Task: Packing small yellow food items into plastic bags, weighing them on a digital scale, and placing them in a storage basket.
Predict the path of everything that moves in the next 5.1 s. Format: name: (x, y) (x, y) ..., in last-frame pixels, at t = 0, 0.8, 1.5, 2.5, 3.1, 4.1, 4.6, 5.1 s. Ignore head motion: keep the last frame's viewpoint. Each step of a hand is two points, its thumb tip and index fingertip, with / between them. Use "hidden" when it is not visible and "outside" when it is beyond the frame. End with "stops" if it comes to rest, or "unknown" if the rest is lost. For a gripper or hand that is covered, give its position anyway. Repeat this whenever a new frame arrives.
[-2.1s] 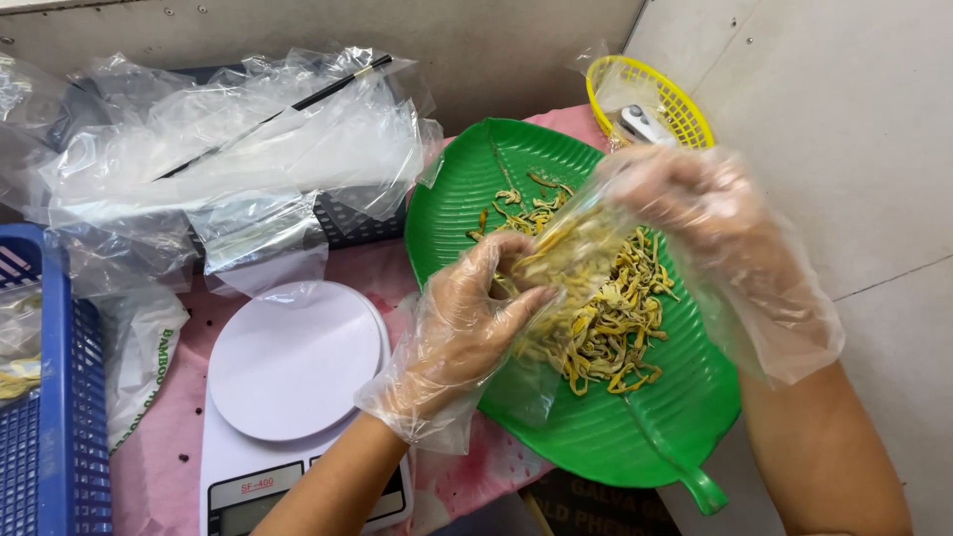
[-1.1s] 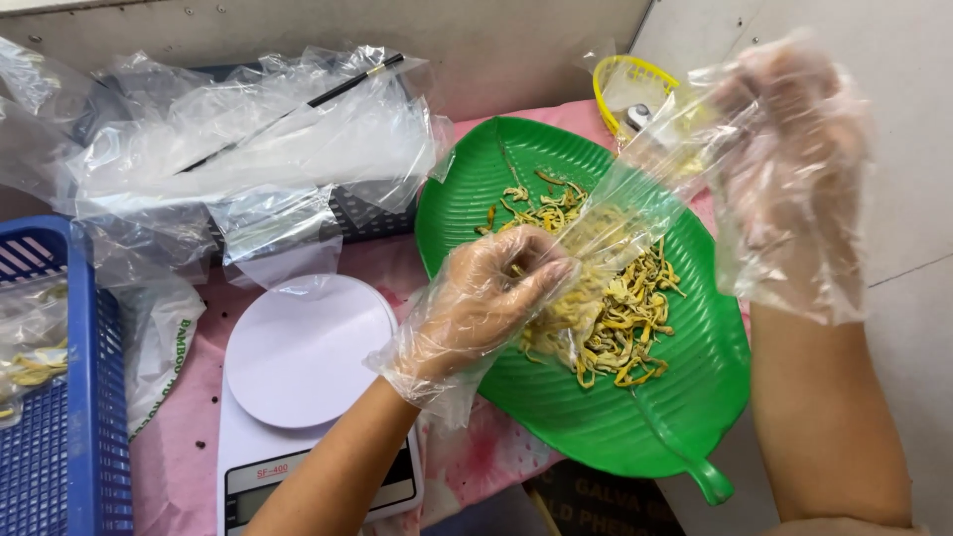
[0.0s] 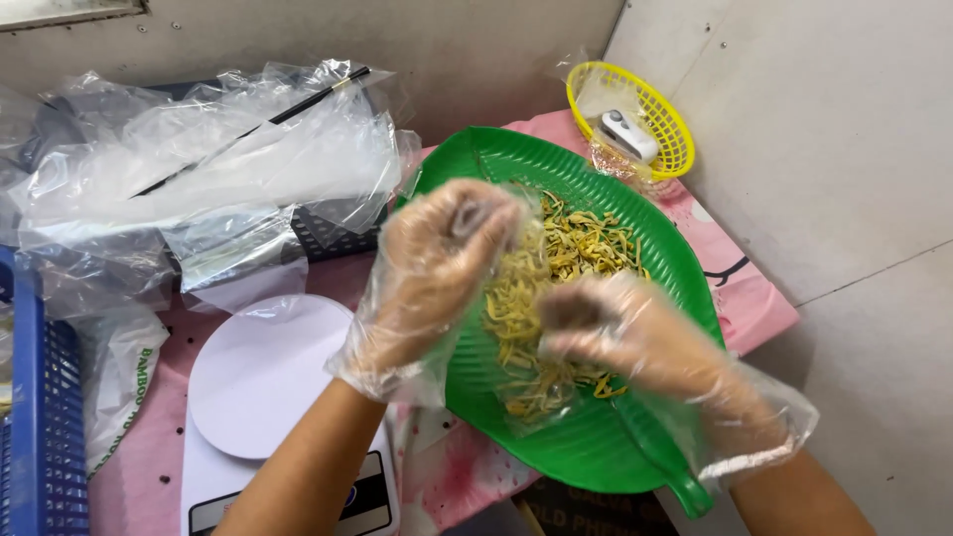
clear plastic bag of yellow food strips: (524, 305) (531, 334) (529, 316) (517, 325) (523, 314) (524, 315) (504, 326) (511, 314)
left hand: (518, 206)/(520, 208) (505, 272)/(518, 270) (507, 256)/(514, 271) (511, 268)/(513, 273) (504, 267)/(506, 272) (511, 263)/(516, 269) (510, 260)/(511, 264) (501, 252)/(504, 254)
right hand: (545, 344)/(540, 316) (563, 267)/(574, 266) (582, 205)/(578, 224) (554, 283)/(571, 283) (578, 230)/(569, 199) (573, 241)/(563, 237) (539, 312)/(531, 282) (562, 263)/(565, 242)

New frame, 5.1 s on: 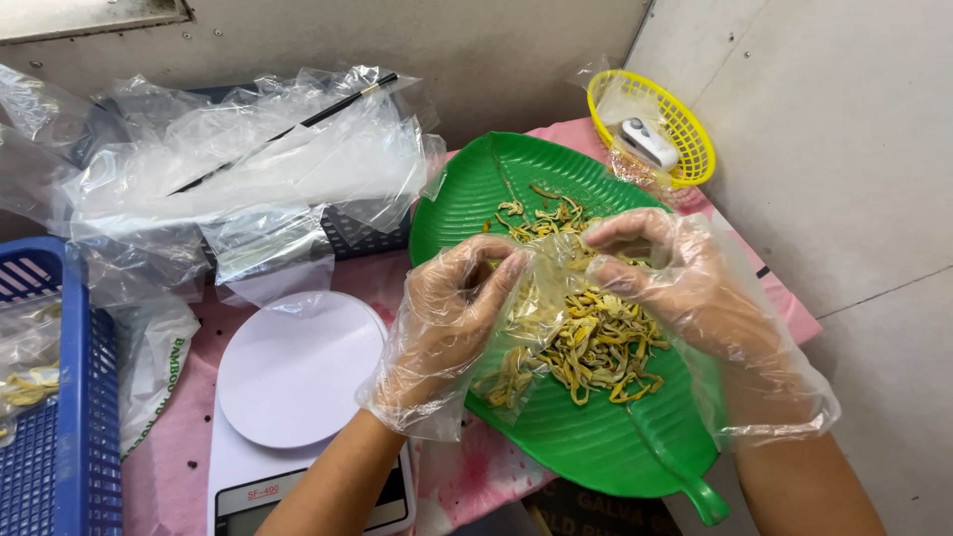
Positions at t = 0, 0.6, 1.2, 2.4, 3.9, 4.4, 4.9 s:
clear plastic bag of yellow food strips: (532, 316) (536, 319) (532, 314) (533, 298) (578, 317) (558, 337) (560, 298)
left hand: (524, 254)/(527, 257) (524, 254)/(523, 258) (531, 250)/(535, 266) (539, 207)/(542, 208) (427, 192)/(406, 171) (551, 287)/(562, 235) (524, 302)/(527, 327)
right hand: (584, 266)/(586, 246) (572, 257)/(569, 276) (572, 311)/(588, 299) (540, 281)/(528, 264) (664, 330)/(584, 303) (597, 331)/(527, 330) (611, 263)/(560, 251)

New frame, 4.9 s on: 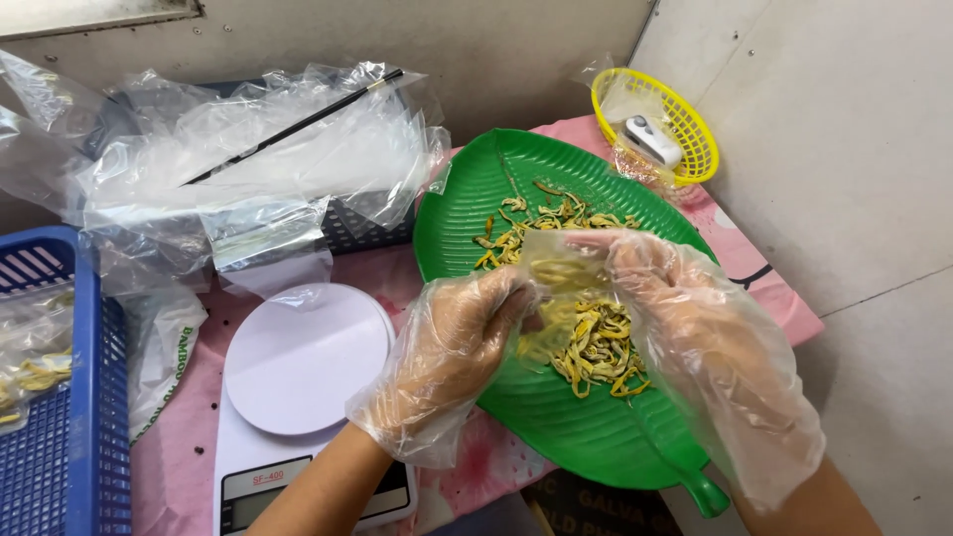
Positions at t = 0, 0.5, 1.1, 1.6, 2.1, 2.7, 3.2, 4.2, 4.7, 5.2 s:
clear plastic bag of yellow food strips: (563, 290) (562, 298) (571, 315) (578, 326) (584, 328) (575, 344) (571, 315) (565, 324) (570, 321) (577, 312)
left hand: (527, 295)/(530, 319) (536, 319)/(538, 335) (560, 276)/(559, 268) (563, 281)/(564, 274) (560, 314)/(531, 326) (539, 298)/(524, 327) (545, 303)/(508, 330) (567, 297)/(551, 281) (561, 310)/(543, 318) (556, 310)/(538, 316)
right hand: (614, 255)/(563, 245) (612, 242)/(558, 224) (609, 261)/(565, 235) (628, 242)/(604, 232) (614, 238)/(585, 257) (564, 288)/(554, 271) (577, 292)/(554, 279) (586, 241)/(571, 267) (560, 252)/(569, 269) (586, 266)/(590, 275)

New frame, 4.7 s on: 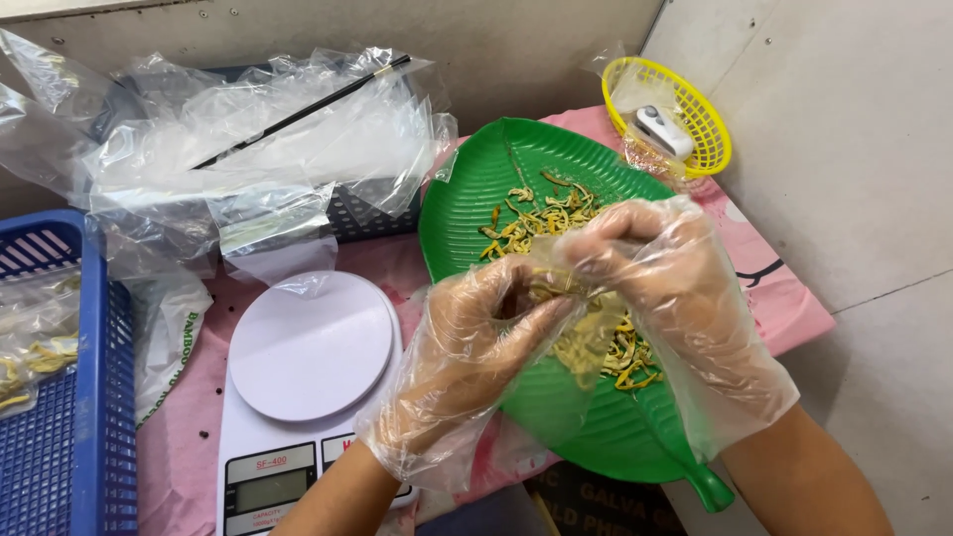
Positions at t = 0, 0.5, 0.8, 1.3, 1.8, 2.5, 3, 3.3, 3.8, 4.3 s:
clear plastic bag of yellow food strips: (575, 313) (582, 304) (586, 269) (572, 293) (561, 320) (562, 310) (562, 303) (564, 298) (557, 309) (552, 292)
left hand: (566, 301)/(547, 309) (561, 301)/(543, 307) (539, 299)/(514, 270) (567, 312)/(588, 282) (531, 314)/(553, 233) (538, 323)/(564, 261) (529, 342)/(568, 265) (536, 333)/(551, 251) (523, 349)/(510, 209) (529, 364)/(489, 223)
right hand: (566, 242)/(575, 260) (592, 257)/(596, 267) (619, 218)/(626, 224) (600, 303)/(595, 280) (563, 350)/(544, 349) (562, 348)/(567, 340) (574, 304)/(584, 296) (569, 296)/(586, 294) (565, 289)/(553, 256) (574, 284)/(570, 277)

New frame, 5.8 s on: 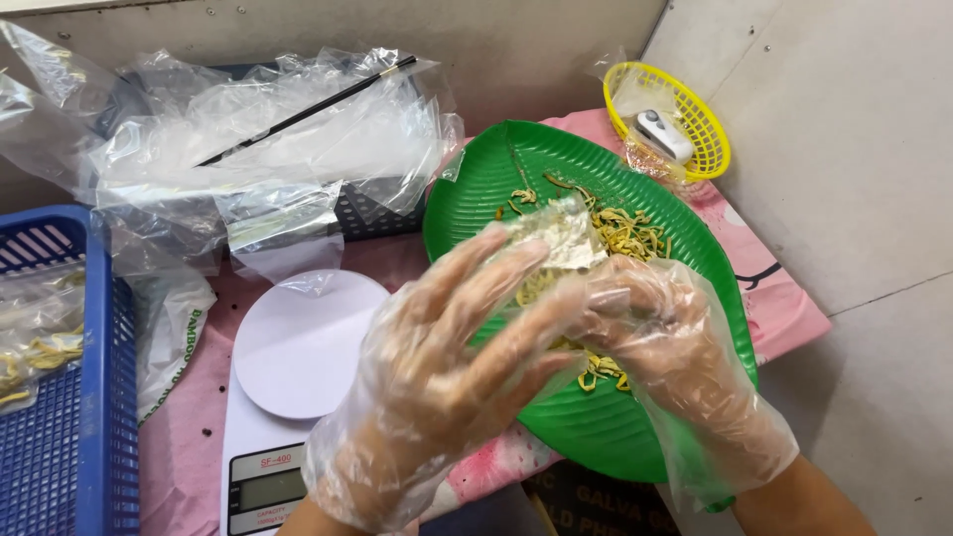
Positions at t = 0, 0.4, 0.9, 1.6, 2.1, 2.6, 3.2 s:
clear plastic bag of yellow food strips: (558, 275) (574, 318) (559, 295) (561, 295) (553, 314) (541, 312) (374, 390)
left hand: (583, 351)/(569, 285) (563, 353)/(559, 296) (534, 311)/(550, 297) (540, 310)/(549, 287) (520, 301)/(528, 301) (504, 302)/(517, 298) (338, 435)/(351, 400)
right hand: (563, 321)/(564, 307) (577, 316)/(590, 325) (596, 290)/(595, 283) (594, 290)/(630, 285) (575, 297)/(584, 316) (533, 304)/(533, 253) (385, 361)/(396, 350)

